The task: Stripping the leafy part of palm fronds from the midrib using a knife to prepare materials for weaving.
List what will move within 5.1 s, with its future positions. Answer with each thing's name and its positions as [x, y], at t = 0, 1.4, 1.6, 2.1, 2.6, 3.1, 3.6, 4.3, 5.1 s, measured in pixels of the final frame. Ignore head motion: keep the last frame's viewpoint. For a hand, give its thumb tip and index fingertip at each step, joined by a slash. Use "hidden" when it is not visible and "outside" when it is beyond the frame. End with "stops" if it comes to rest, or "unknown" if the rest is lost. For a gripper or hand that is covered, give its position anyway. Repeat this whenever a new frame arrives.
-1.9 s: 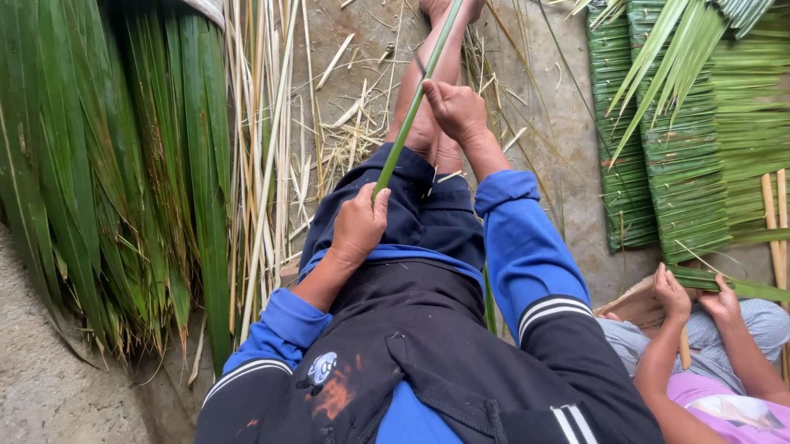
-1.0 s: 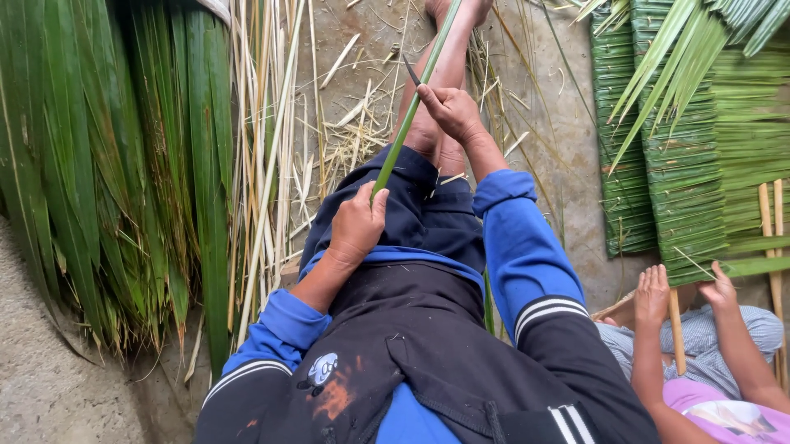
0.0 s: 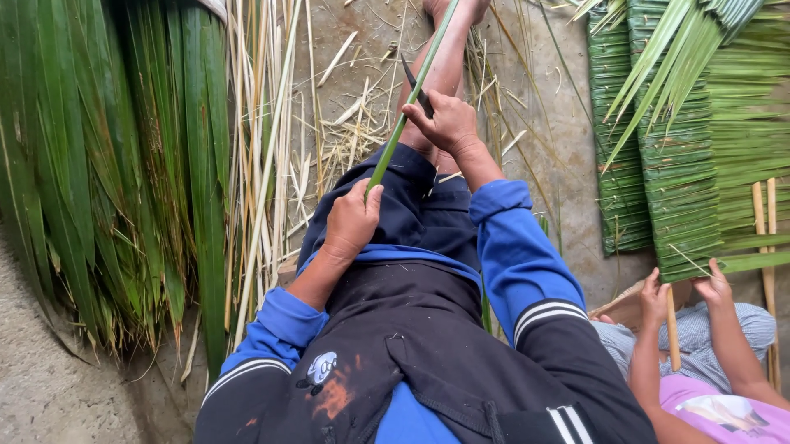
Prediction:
small knife with dark wooden handle: [420, 95] [407, 94] [417, 128] [408, 112] [412, 136] [404, 121] [406, 143] [399, 123] [387, 123]
right hand: [406, 109]/[432, 113] [404, 107]/[412, 128] [412, 98]/[419, 141] [394, 124]/[420, 133] [406, 106]/[415, 148] [387, 133]/[415, 139] [401, 115]/[408, 155] [389, 135]/[409, 147] [389, 132]/[395, 156]

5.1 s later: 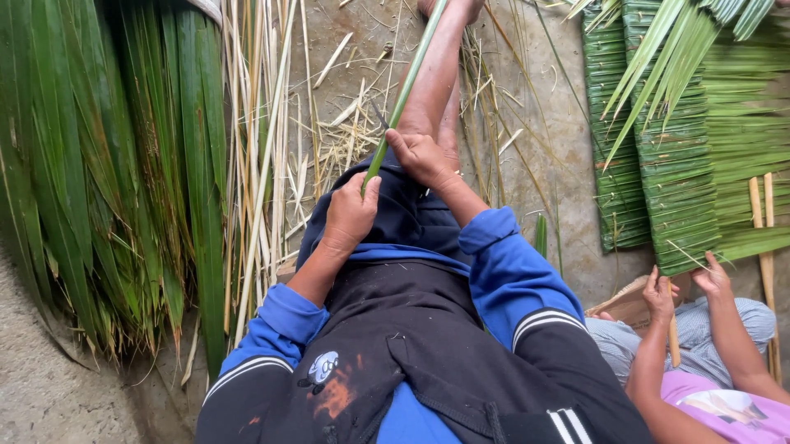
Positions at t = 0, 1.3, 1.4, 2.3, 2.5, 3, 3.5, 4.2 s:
small knife with dark wooden handle: [384, 125] [393, 170] [394, 170] [367, 145] [360, 159] [371, 172] [343, 181] [348, 213]
long green palm midrib strip: [402, 99] [404, 100] [404, 100] [388, 110] [389, 118] [386, 116] [371, 128] [357, 143]
long pale palm pith strip: hidden [407, 76] [407, 76] [380, 94] [382, 92] [363, 89] [363, 104] [367, 107]
left hand: [377, 180]/[375, 179] [382, 175]/[378, 174] [381, 174]/[377, 174] [346, 163]/[362, 173] [345, 158]/[358, 167] [319, 175]/[322, 177] [312, 166]/[333, 173] [331, 164]/[349, 171]
right hand: [386, 133]/[392, 157] [389, 137]/[396, 179] [388, 134]/[395, 178] [375, 153]/[387, 182] [368, 167]/[383, 191] [370, 168]/[386, 196] [351, 188]/[371, 215] [341, 200]/[365, 232]

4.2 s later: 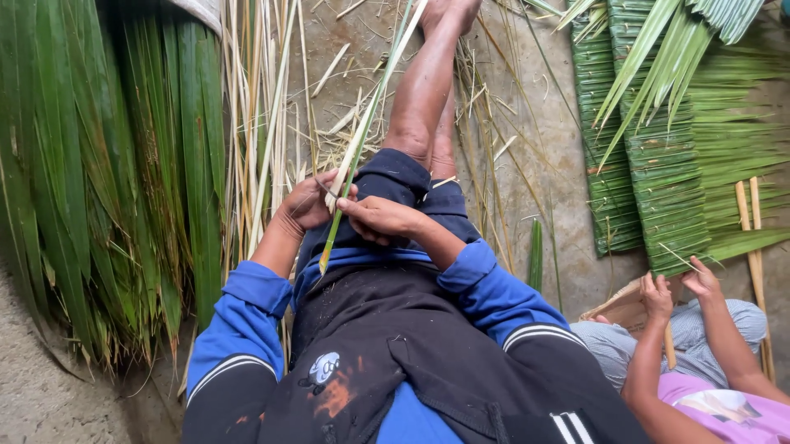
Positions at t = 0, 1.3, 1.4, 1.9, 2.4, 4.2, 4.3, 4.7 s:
small knife with dark wooden handle: [349, 215] [440, 216] [437, 207] [430, 209] [425, 209] [368, 153] [364, 159] [338, 207]
long green palm midrib strip: [359, 146] [337, 107] [328, 115] [275, 115] [266, 143] [347, 151] [344, 155] [326, 159]
long pale palm pith strip: [369, 111] [350, 85] [344, 93] [296, 112] [272, 131] [253, 160] stops
left hand: [333, 167]/[351, 173] [305, 170]/[310, 175] [297, 188]/[298, 194] [254, 226]/[270, 236] [258, 261]/[258, 261] unknown
right hand: [343, 202]/[366, 234] [428, 184]/[430, 212] [427, 174]/[426, 202] [416, 174]/[420, 198] [409, 175]/[413, 199] [351, 130]/[351, 134] [348, 136]/[347, 139] [317, 185]/[316, 194]

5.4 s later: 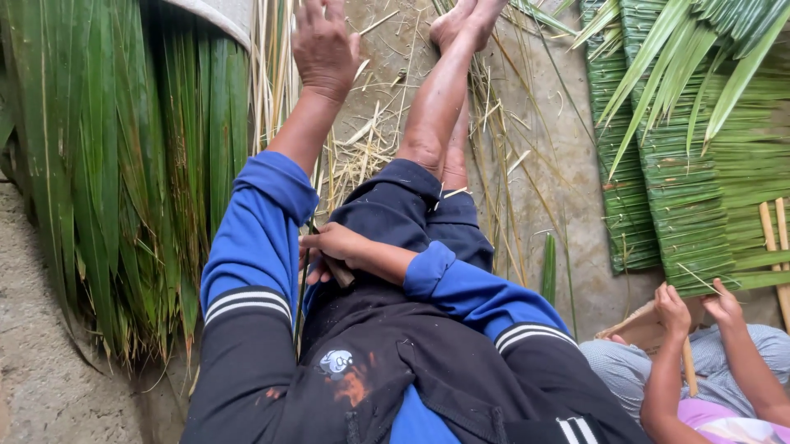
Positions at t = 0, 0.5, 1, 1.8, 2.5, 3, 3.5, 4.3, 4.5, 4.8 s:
small knife with dark wooden handle: [332, 261] [329, 266] [358, 218] [452, 150] [415, 185] [486, 158] [412, 192] [419, 193] [416, 189] [413, 183]
long green palm midrib strip: [316, 191] [329, 165] [334, 144] [387, 134] [409, 151] [394, 167] [392, 154] [398, 156] [393, 155] [388, 153]
left hand: [348, 28]/outside [354, 34]/[354, 8] [350, 82]/[356, 65] [382, 141]/[390, 131] [388, 185]/[395, 181] [382, 197]/[396, 193] [381, 177]/[393, 180] [387, 179]/[394, 188] [381, 178]/[389, 186] [378, 177]/[388, 185]
right hand: [302, 242]/[303, 258] [300, 253]/[302, 270] [342, 206]/[339, 199] [454, 152]/[439, 123] [419, 176]/[394, 153] [481, 120]/[458, 93] [408, 172]/[391, 148] [410, 173]/[389, 156] [408, 169]/[388, 153] [405, 163]/[385, 149]

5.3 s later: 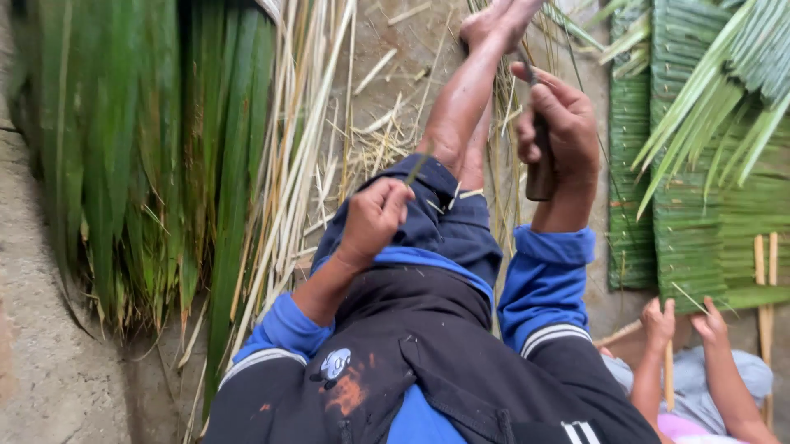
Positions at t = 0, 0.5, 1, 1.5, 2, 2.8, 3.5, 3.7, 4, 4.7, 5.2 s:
small knife with dark wooden handle: [538, 130] [467, 176] [467, 184] [539, 159] [460, 190] [490, 177] [464, 188] [463, 188] [509, 171] [463, 182] [474, 155]
long green palm midrib strip: [412, 175] [435, 142] [454, 147] [442, 180] [454, 157] [454, 168] [450, 146] [450, 146] [449, 168] [442, 158] [434, 156]
left hand: [408, 195]/[414, 203] [422, 158]/[431, 152] [445, 171]/[443, 162] [440, 184]/[447, 176] [432, 169]/[442, 169] [435, 176]/[441, 186] [435, 167]/[438, 163] [436, 169]/[438, 166] [436, 183]/[439, 182] [434, 173]/[437, 174] [427, 172]/[432, 172]
right hand: [538, 88]/[520, 66] [468, 156]/[453, 126] [466, 169]/[449, 142] [537, 127]/[521, 94] [458, 179]/[438, 149] [485, 159]/[470, 152] [461, 171]/[442, 145] [462, 170]/[444, 146] [502, 129]/[489, 107] [456, 159]/[440, 150] [464, 132]/[453, 129]

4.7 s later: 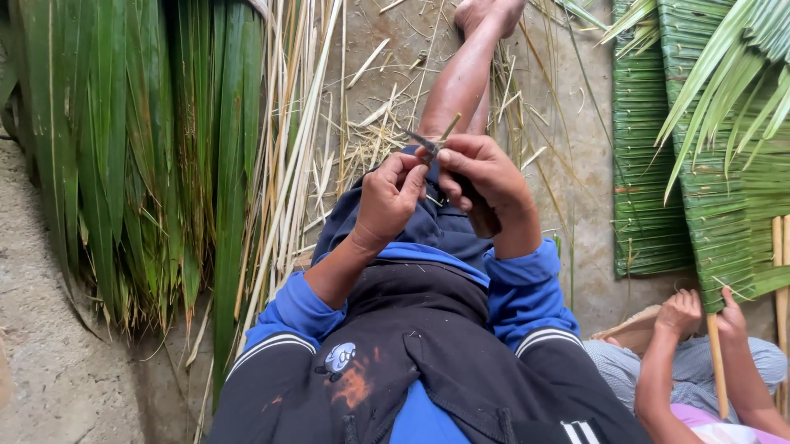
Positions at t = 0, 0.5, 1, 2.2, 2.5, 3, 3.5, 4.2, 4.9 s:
small knife with dark wooden handle: [454, 176] [463, 148] [491, 144] [435, 200] [451, 192] [468, 156] [465, 159] [462, 157] [500, 178]
long green palm midrib strip: [432, 153] [424, 151] [396, 163] [383, 169] [432, 122] [452, 146] stops
left hand: [424, 168]/[428, 170] [417, 168]/[423, 168] [389, 168]/[395, 160] [413, 102]/[419, 86] [441, 127]/[438, 107] [458, 152]/[455, 136] [460, 153]/[456, 136] stops
right hand: [446, 153]/[430, 144] [452, 126]/[441, 122] [484, 90]/[476, 101] [440, 203]/[435, 195] [456, 186]/[454, 182] [472, 170]/[485, 127] [467, 168]/[475, 127] [468, 168]/[467, 133] [513, 155]/[524, 107]

